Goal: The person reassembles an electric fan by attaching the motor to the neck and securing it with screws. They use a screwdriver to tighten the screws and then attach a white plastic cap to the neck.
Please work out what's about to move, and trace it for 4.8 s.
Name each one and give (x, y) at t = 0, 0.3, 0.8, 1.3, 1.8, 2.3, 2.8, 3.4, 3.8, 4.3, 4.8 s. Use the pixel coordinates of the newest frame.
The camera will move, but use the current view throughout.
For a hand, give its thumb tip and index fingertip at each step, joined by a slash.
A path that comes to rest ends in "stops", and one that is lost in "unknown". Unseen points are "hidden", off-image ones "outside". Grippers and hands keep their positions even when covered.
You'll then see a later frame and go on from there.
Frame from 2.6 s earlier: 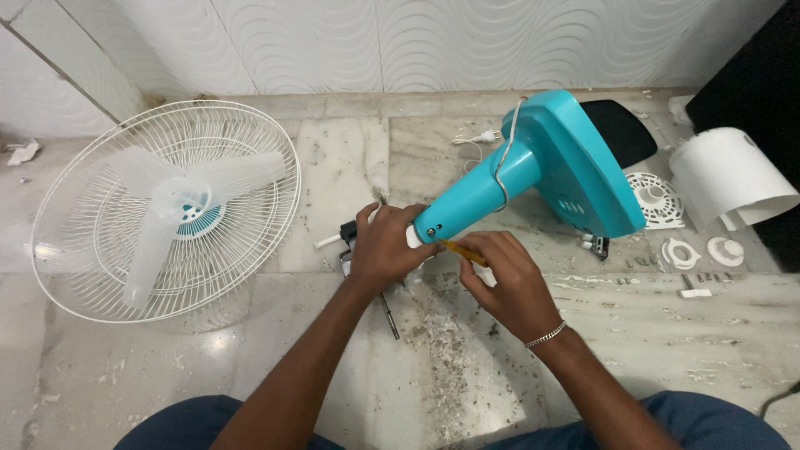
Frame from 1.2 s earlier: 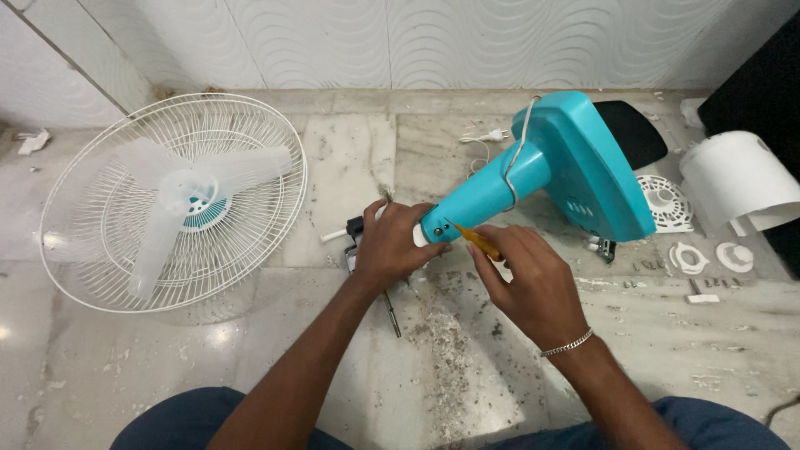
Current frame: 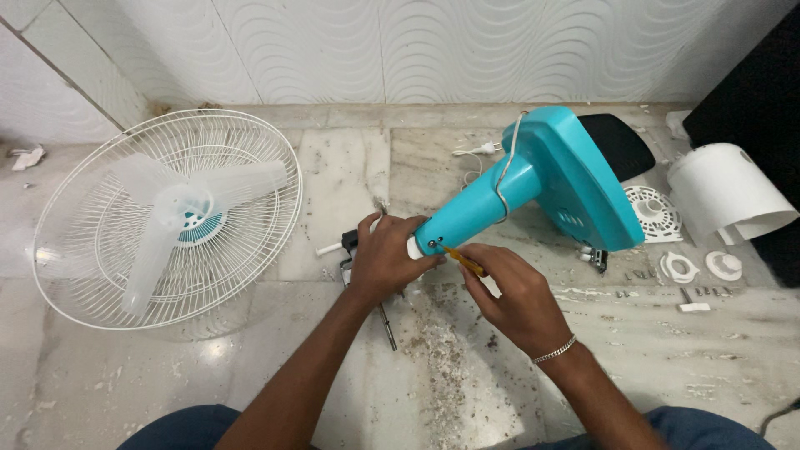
yellow screwdriver: (466, 262) (458, 261) (462, 261) (481, 252) (454, 259) (458, 258) (461, 258) (453, 262) (480, 250) (461, 266) (454, 266)
right hand: (461, 276)/(462, 250) (462, 277)/(459, 254) (447, 259)/(471, 263) (474, 259)/(483, 242) (460, 279)/(456, 260) (465, 275)/(464, 253) (465, 274)/(468, 254) (444, 267)/(455, 255) (468, 255)/(484, 248) (459, 280)/(458, 259) (450, 279)/(453, 259)

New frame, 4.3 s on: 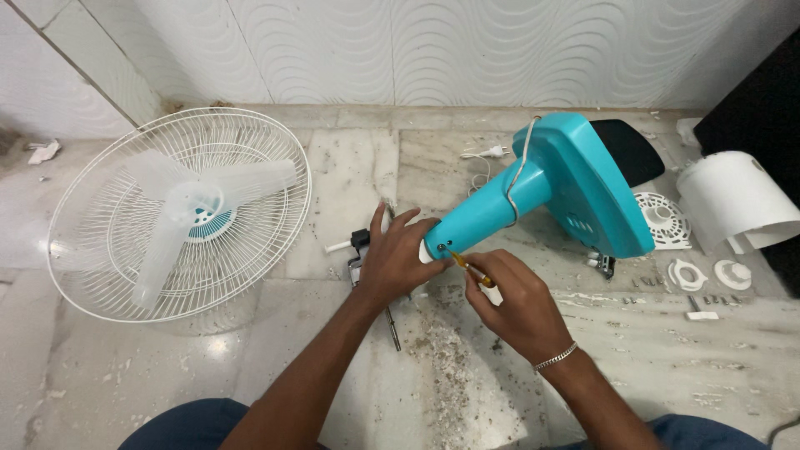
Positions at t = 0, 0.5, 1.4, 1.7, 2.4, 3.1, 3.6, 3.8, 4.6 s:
yellow screwdriver: (470, 267) (462, 267) (476, 266) (474, 266) (461, 269) (459, 274) (494, 260) (484, 261) (469, 266)
left hand: (449, 267)/(437, 227) (450, 264)/(437, 225) (449, 268)/(437, 229) (448, 268)/(436, 230) (448, 270)/(435, 229) (447, 269)/(434, 229) (448, 260)/(428, 217) (445, 255)/(428, 212) (447, 264)/(432, 218)
right hand: (468, 282)/(467, 261) (458, 280)/(462, 261) (474, 275)/(475, 257) (471, 277)/(473, 260) (444, 271)/(459, 264) (440, 262)/(469, 288) (488, 266)/(493, 250) (477, 273)/(484, 246) (464, 276)/(464, 256)

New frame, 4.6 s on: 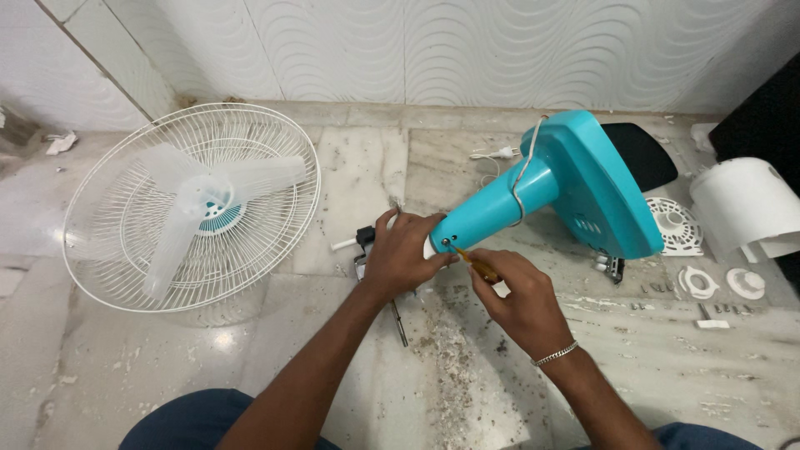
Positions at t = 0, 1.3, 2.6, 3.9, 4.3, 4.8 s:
yellow screwdriver: (479, 266) (463, 264) (499, 262) (457, 263) (488, 262) (548, 288)
right hand: (473, 276)/(474, 256) (458, 271)/(467, 263) (491, 265)/(496, 249) (456, 274)/(460, 261) (469, 261)/(483, 249) (523, 303)/(548, 306)

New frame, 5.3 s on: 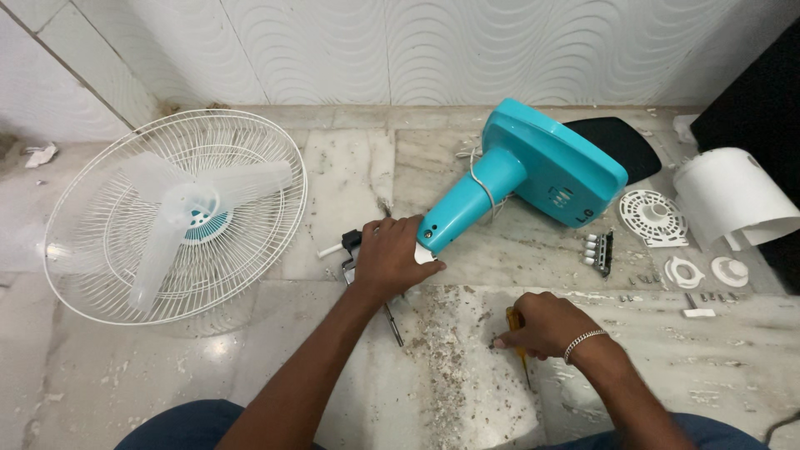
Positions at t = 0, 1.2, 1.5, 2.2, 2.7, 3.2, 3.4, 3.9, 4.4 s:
teal fan stand (base and neck): (525, 170) (526, 188) (526, 191) (524, 192) (536, 186) stops
white plastic knob with bolt: (699, 312) (699, 312) (699, 312) hidden hidden hidden hidden hidden (693, 254)
metal fan motor: (355, 265) (342, 252) (338, 252) (336, 250) (343, 250) stops
left hand: (442, 270)/(420, 220) (423, 264)/(411, 211) (420, 264)/(411, 212) (419, 271)/(410, 213) (428, 203)/(412, 172) (479, 229)/(473, 196) (472, 222)/(466, 189) (461, 214)/(449, 179) (396, 238)/(384, 196)
right hand: (500, 346)/(528, 345) (572, 228)/(610, 206) (571, 234)/(610, 215) (601, 227)/(640, 207) (668, 224)/(683, 223) (704, 260)/(712, 255) (719, 277)/(725, 273) (673, 314)/(689, 299) (694, 264)/(699, 258)

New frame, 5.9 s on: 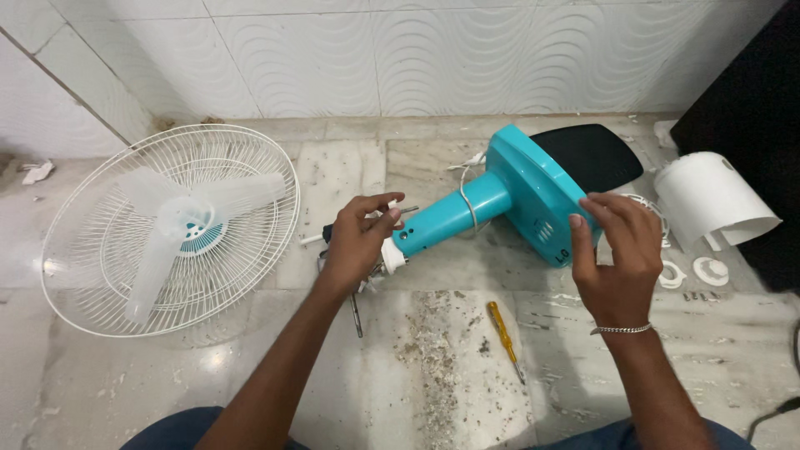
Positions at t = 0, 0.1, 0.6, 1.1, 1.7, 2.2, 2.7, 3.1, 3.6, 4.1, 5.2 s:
white plastic knob with bolt: (395, 209) (394, 208) (405, 219) (418, 221) (417, 230) (402, 224) (410, 225) stops
left hand: (397, 209)/(399, 194) (395, 212)/(393, 195) (408, 225)/(403, 211) (418, 230)/(419, 216) (415, 236)/(426, 213) (420, 228)/(390, 213) (422, 236)/(413, 218) (419, 232)/(411, 216) (412, 231)/(414, 216) (413, 237)/(425, 215) (427, 239)/(403, 222)
right hand: (572, 215)/(580, 202) (575, 222)/(598, 195) (562, 221)/(580, 189) (565, 221)/(582, 189) (564, 222)/(581, 190) (538, 233)/(553, 200) (530, 235)/(554, 191) (528, 238)/(552, 195) (527, 239)/(550, 197) (528, 240)/(551, 196) (531, 236)/(562, 194)

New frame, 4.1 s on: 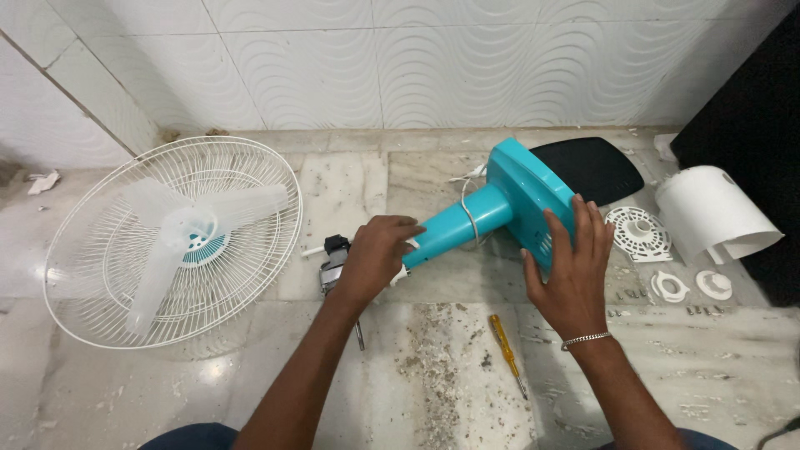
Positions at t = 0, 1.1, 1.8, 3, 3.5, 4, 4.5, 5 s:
left hand: (411, 251)/(423, 229) (426, 252)/(402, 235) (399, 249)/(421, 225) (413, 248)/(410, 227) (397, 233)/(404, 204) (424, 239)/(412, 232) (423, 245)/(406, 222) (418, 246)/(408, 230)
right hand: (526, 254)/(548, 211) (529, 250)/(559, 209) (530, 250)/(559, 210) (564, 234)/(590, 205) (564, 237)/(589, 206) (564, 236)/(591, 204) (642, 221)/(645, 203) (594, 226)/(596, 210)

